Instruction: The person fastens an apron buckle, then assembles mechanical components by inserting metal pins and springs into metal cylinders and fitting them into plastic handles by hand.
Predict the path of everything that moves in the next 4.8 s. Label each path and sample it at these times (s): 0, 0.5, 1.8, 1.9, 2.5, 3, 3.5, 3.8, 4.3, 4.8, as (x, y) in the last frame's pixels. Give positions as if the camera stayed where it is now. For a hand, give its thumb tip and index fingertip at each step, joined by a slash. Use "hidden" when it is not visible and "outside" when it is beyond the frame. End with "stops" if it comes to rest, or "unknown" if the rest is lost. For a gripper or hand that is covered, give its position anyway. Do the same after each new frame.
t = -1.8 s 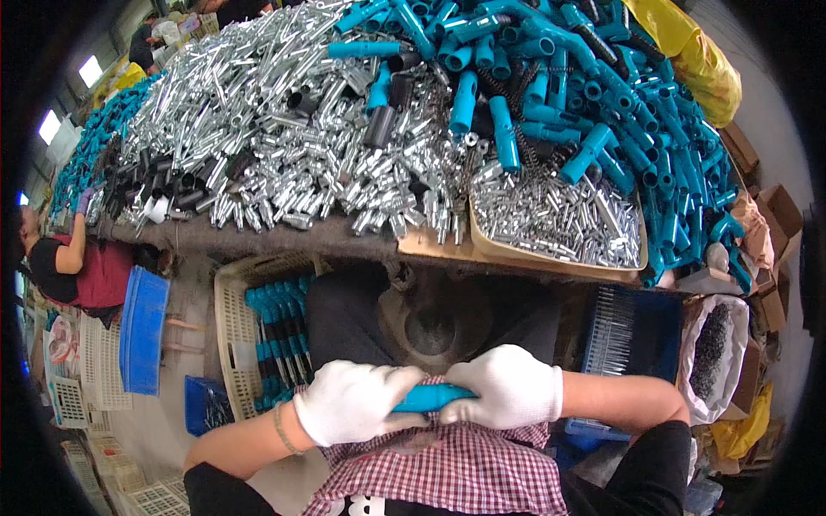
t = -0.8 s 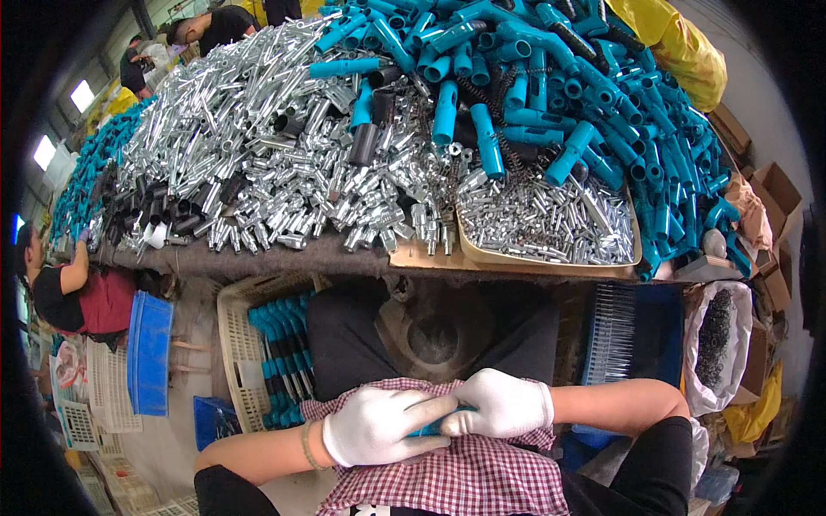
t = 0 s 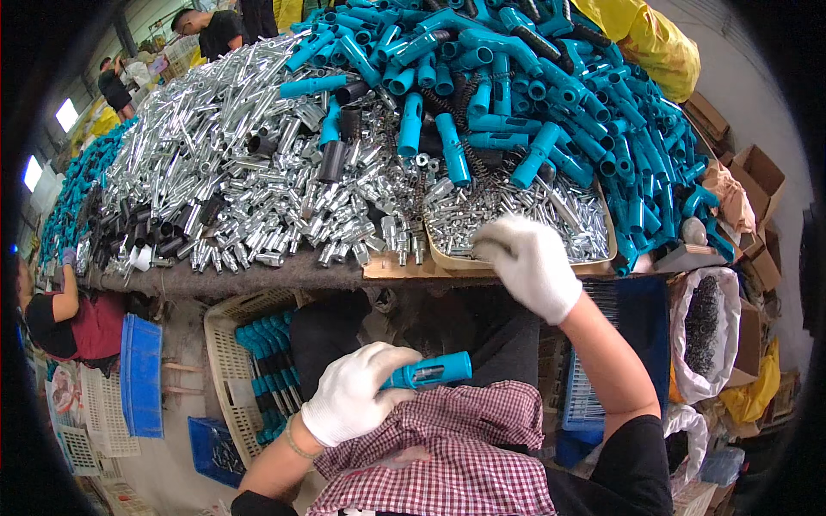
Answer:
teal plastic handle with metal tube: (423, 373) (406, 363) (401, 369) (406, 373) (404, 373) (413, 397) (412, 406) (415, 424) (406, 428) (436, 396)
left hand: (410, 397)/(413, 361) (405, 391)/(393, 351) (400, 387)/(402, 328) (403, 391)/(405, 330) (416, 391)/(401, 331) (428, 412)/(416, 364) (387, 435)/(386, 397) (392, 451)/(390, 415) (390, 448)/(393, 409) (407, 423)/(415, 390)
right hand: (472, 259)/(474, 250) (469, 225)/(479, 222) (413, 356)/(417, 343) (417, 361)/(420, 348) (426, 381)/(418, 355) (443, 393)/(419, 376) (430, 422)/(422, 385) (432, 438)/(424, 404) (430, 438)/(418, 415) (428, 413)/(423, 372)

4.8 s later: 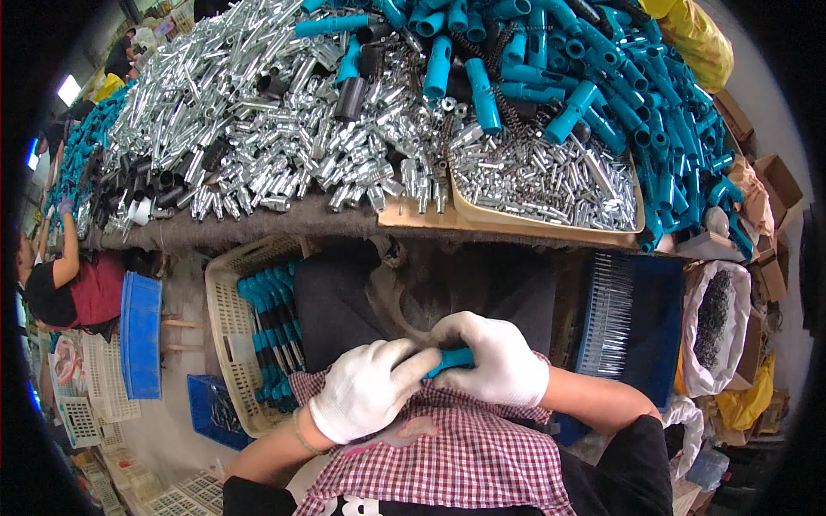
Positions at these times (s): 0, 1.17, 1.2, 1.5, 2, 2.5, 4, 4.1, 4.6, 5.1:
teal plastic handle with metal tube: (448, 361) (413, 293) (413, 295) (406, 294) (409, 288) (409, 299) (396, 354) (394, 348) (389, 316) (339, 295)
left hand: (415, 389)/(426, 353) (408, 325)/(400, 290) (408, 326)/(401, 290) (399, 323)/(395, 291) (398, 320)/(392, 283) (397, 334)/(388, 295) (415, 369)/(393, 315) (415, 362)/(393, 311) (377, 325)/(397, 305) (312, 313)/(346, 287)
right hand: (439, 379)/(435, 334) (490, 182)/(500, 179) (488, 182)/(499, 180) (509, 170)/(514, 167) (427, 313)/(430, 301) (417, 321)/(430, 310) (427, 349)/(406, 327) (429, 345)/(406, 321) (391, 312)/(377, 261) (389, 60)/(385, 49)

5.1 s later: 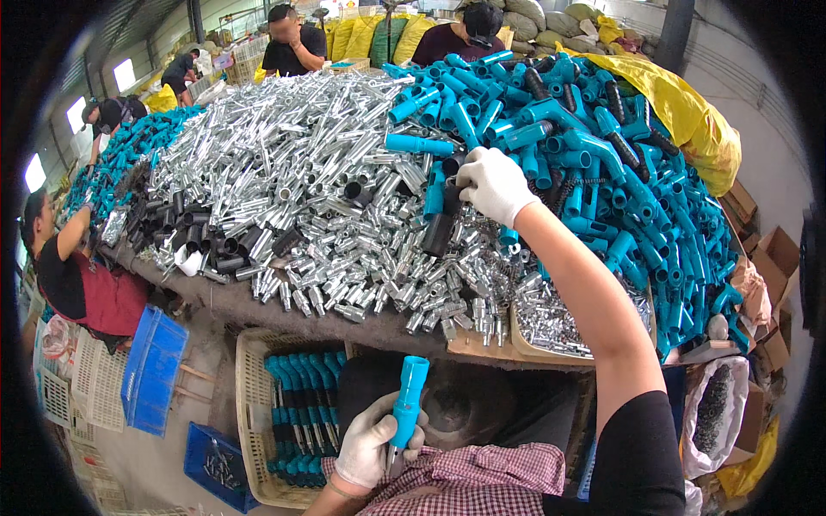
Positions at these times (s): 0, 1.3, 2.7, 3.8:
teal plastic handle with metal tube: (408, 402) (489, 438) (468, 427) (485, 422)
black grip sleeve: (454, 193) (510, 412) (473, 425) (490, 420)
dark coil spring: hidden hidden (565, 265) (533, 390)
left hand: (391, 417)/(408, 394) (478, 437)/(483, 431) (488, 451)/(464, 402) (502, 452)/(481, 401)
right hand: (466, 193)/(463, 181) (516, 419)/(514, 379) (551, 269)/(557, 257) (557, 385)/(542, 361)

